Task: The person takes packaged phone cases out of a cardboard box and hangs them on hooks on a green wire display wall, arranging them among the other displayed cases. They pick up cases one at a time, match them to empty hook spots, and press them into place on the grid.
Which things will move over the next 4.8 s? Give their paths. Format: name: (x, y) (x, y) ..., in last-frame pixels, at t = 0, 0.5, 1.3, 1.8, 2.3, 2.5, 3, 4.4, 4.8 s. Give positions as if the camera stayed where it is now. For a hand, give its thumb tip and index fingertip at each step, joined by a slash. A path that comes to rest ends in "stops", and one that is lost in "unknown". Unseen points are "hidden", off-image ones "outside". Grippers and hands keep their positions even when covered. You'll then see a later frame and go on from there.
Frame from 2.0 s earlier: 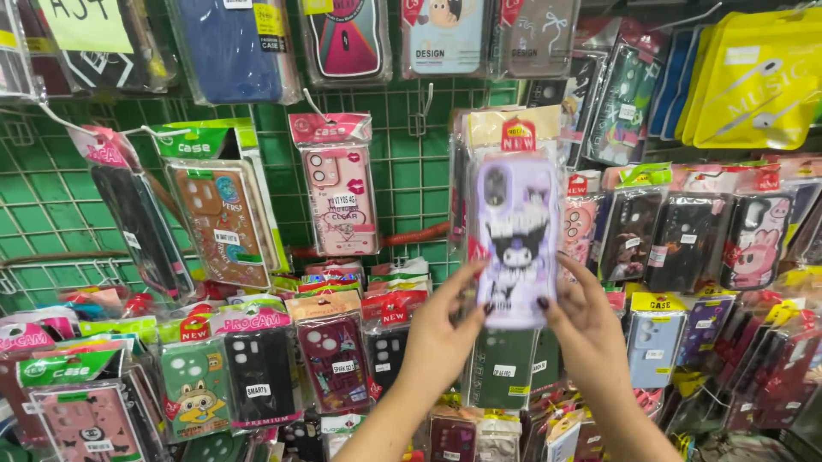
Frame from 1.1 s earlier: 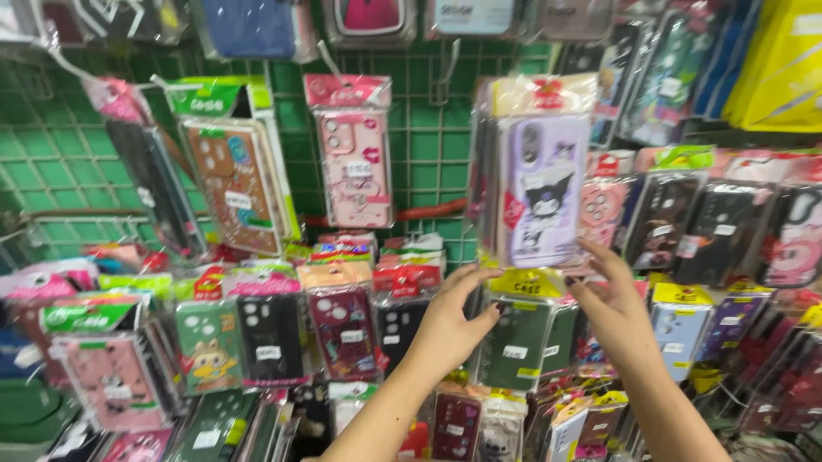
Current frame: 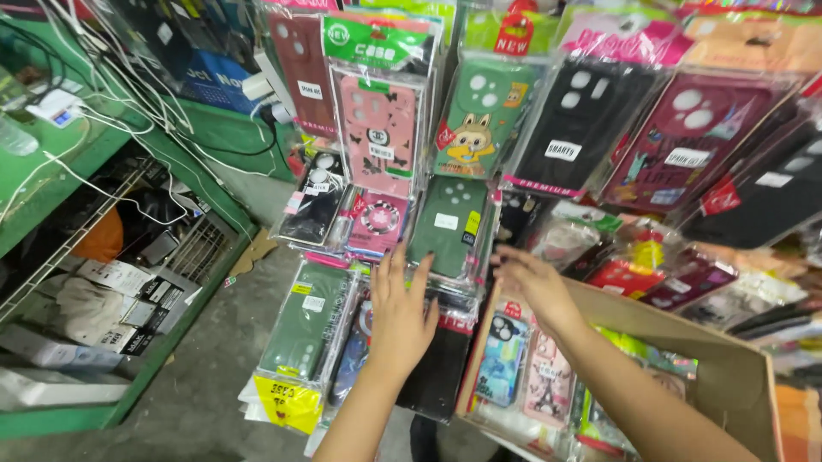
dark green case with small yellow tag: (448, 223) (447, 210) (499, 352) (576, 377) hidden hidden hidden (542, 341) (533, 382)
purple glitter phone case: hidden hidden hidden (506, 366) (555, 401) (559, 397) (639, 408) hidden hidden
pink checkered phone case: hidden hidden (447, 339) hidden hidden hidden (538, 388) (631, 407) (583, 404)
left hand: (432, 302)/(428, 256) (414, 272)/(411, 231) (450, 351)/(459, 330) (484, 382)/(490, 352) (528, 399)/(533, 383) (531, 403)/(534, 385) (529, 397)/(532, 382) (521, 372)/(518, 332) (506, 381)/(506, 352)
right hand: (508, 269)/(499, 253) (467, 218)/(465, 224) (528, 384)/(533, 355) (594, 416)/(599, 391) (607, 432)/(589, 411) (585, 429)/(602, 400) (661, 432)/(665, 407) (646, 425)/(655, 393) (584, 426)/(594, 396)

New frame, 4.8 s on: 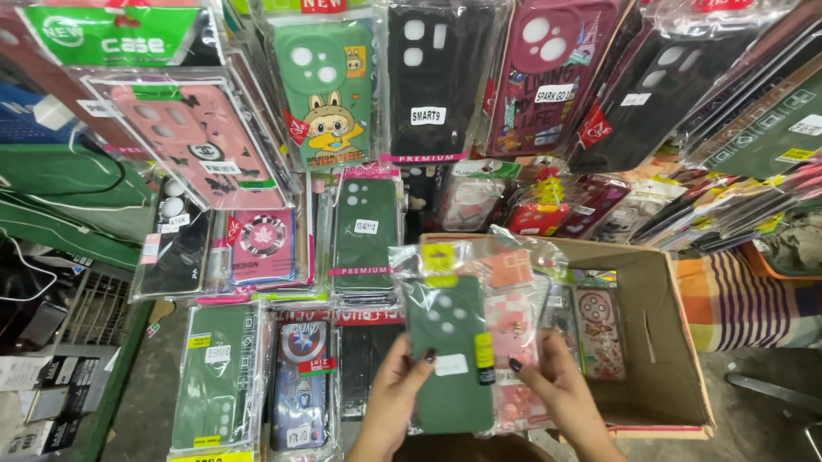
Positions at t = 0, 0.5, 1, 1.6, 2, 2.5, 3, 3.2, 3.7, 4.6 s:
dark green case with small yellow tag: (450, 353) (425, 372) (457, 354) (454, 387) (397, 395) (367, 408) (403, 404) (442, 433) (603, 421) (643, 325)
pink checkered phone case: (514, 349) (460, 361) (403, 373) (386, 379) hidden hidden hidden hidden hidden (558, 357)
left hand: (432, 358)/(428, 328) (430, 380)/(397, 325) (396, 373)/(380, 339) (379, 381)/(372, 353) (380, 390)/(398, 365) (383, 426)/(337, 344) (417, 427)/(402, 392) (433, 439)/(420, 413) (504, 376)/(498, 397) (535, 364)/(517, 328)
right hand: (518, 369)/(521, 338) (453, 376)/(484, 318) (485, 359)/(487, 331) (493, 381)/(484, 359) (437, 384)/(442, 328) (446, 405)/(421, 340) (442, 406)/(415, 363) (470, 415)/(461, 373) (596, 394)/(590, 367) (642, 336)/(649, 317)

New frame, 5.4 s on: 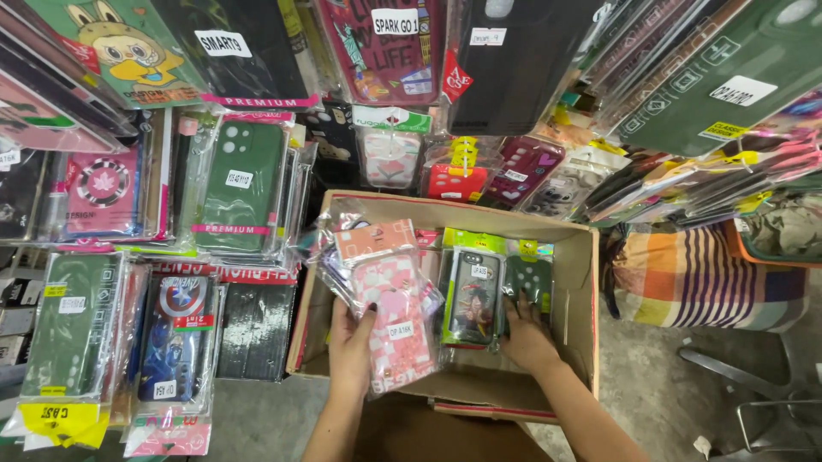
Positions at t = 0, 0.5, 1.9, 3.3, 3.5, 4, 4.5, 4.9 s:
purple glitter phone case: hidden (359, 284) (412, 261) hidden hidden hidden hidden hidden
left hand: (372, 310)/(357, 282) (387, 324)/(373, 297) (383, 286)/(372, 248) unknown
right hand: (505, 336)/(510, 292) (419, 350)/(422, 315) (467, 298)/(449, 279) unknown

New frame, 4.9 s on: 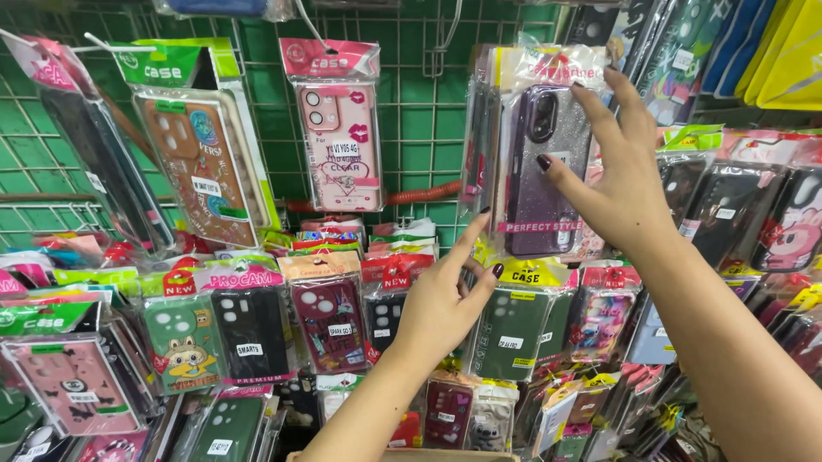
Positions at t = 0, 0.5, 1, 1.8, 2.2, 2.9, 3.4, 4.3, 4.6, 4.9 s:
green Premium case with pink header: (227, 432) (227, 432) (227, 432) (219, 437) outside (389, 455) outside hidden hidden hidden
left hand: (492, 280)/(483, 212) (367, 416)/(360, 362) outside outside outside outside outside outside outside outside
right hand: (554, 169)/(579, 92) (439, 389)/(420, 336) outside (259, 457)/(263, 458) outside outside outside outside outside outside

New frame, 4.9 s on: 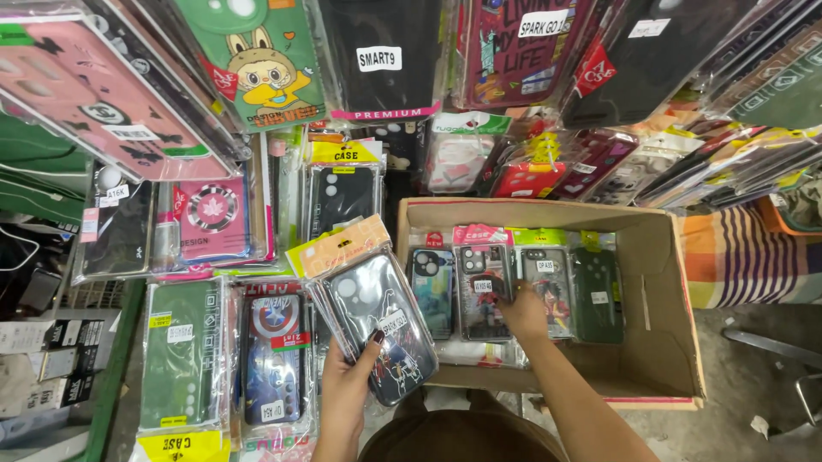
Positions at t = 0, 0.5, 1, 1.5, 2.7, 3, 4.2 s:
black graphic case with orange header: (381, 323) (456, 305) (426, 291) (423, 283) (423, 283) (423, 283) hidden
black case with yellow header: hidden (382, 307) (367, 316) (555, 302) (523, 300) stops
black icon-print case with yellow header: (343, 199) (343, 199) (343, 199) (343, 199) (328, 226) (324, 229) (388, 300)
left hand: (377, 341)/(366, 321) (393, 334)/(386, 315) (365, 351)/(355, 322) (520, 347)/(504, 313) (334, 323)/(318, 287) (329, 328)/(314, 290) (355, 324)/(364, 307)
right hand: (496, 300)/(519, 280) (474, 320)/(484, 293) (438, 307)/(450, 270) (568, 332)/(569, 309) (343, 254)/(358, 233) (349, 246)/(355, 241) (422, 329)/(430, 302)

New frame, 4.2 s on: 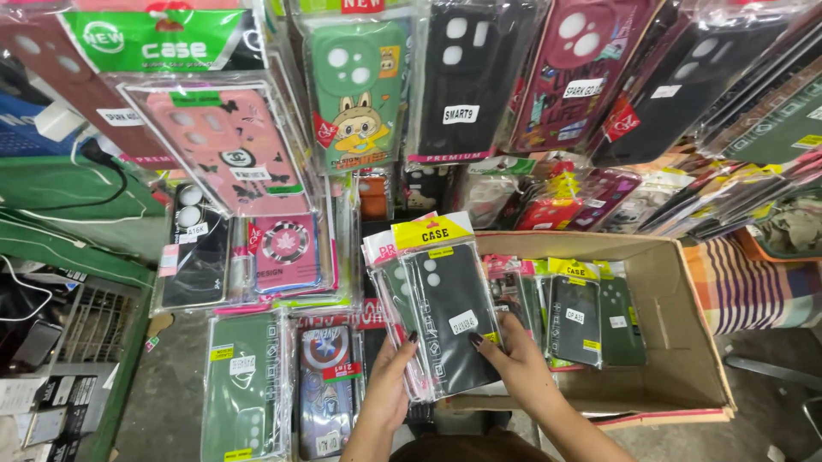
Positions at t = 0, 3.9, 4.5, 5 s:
green Pro Cam case with pink header: (398, 298) hidden (734, 154) outside
leopard print and pink case bundle: hidden hidden (577, 219) (553, 175)
right hand: (479, 342)/(481, 317) (776, 183)/outside (771, 192)/(765, 129) outside

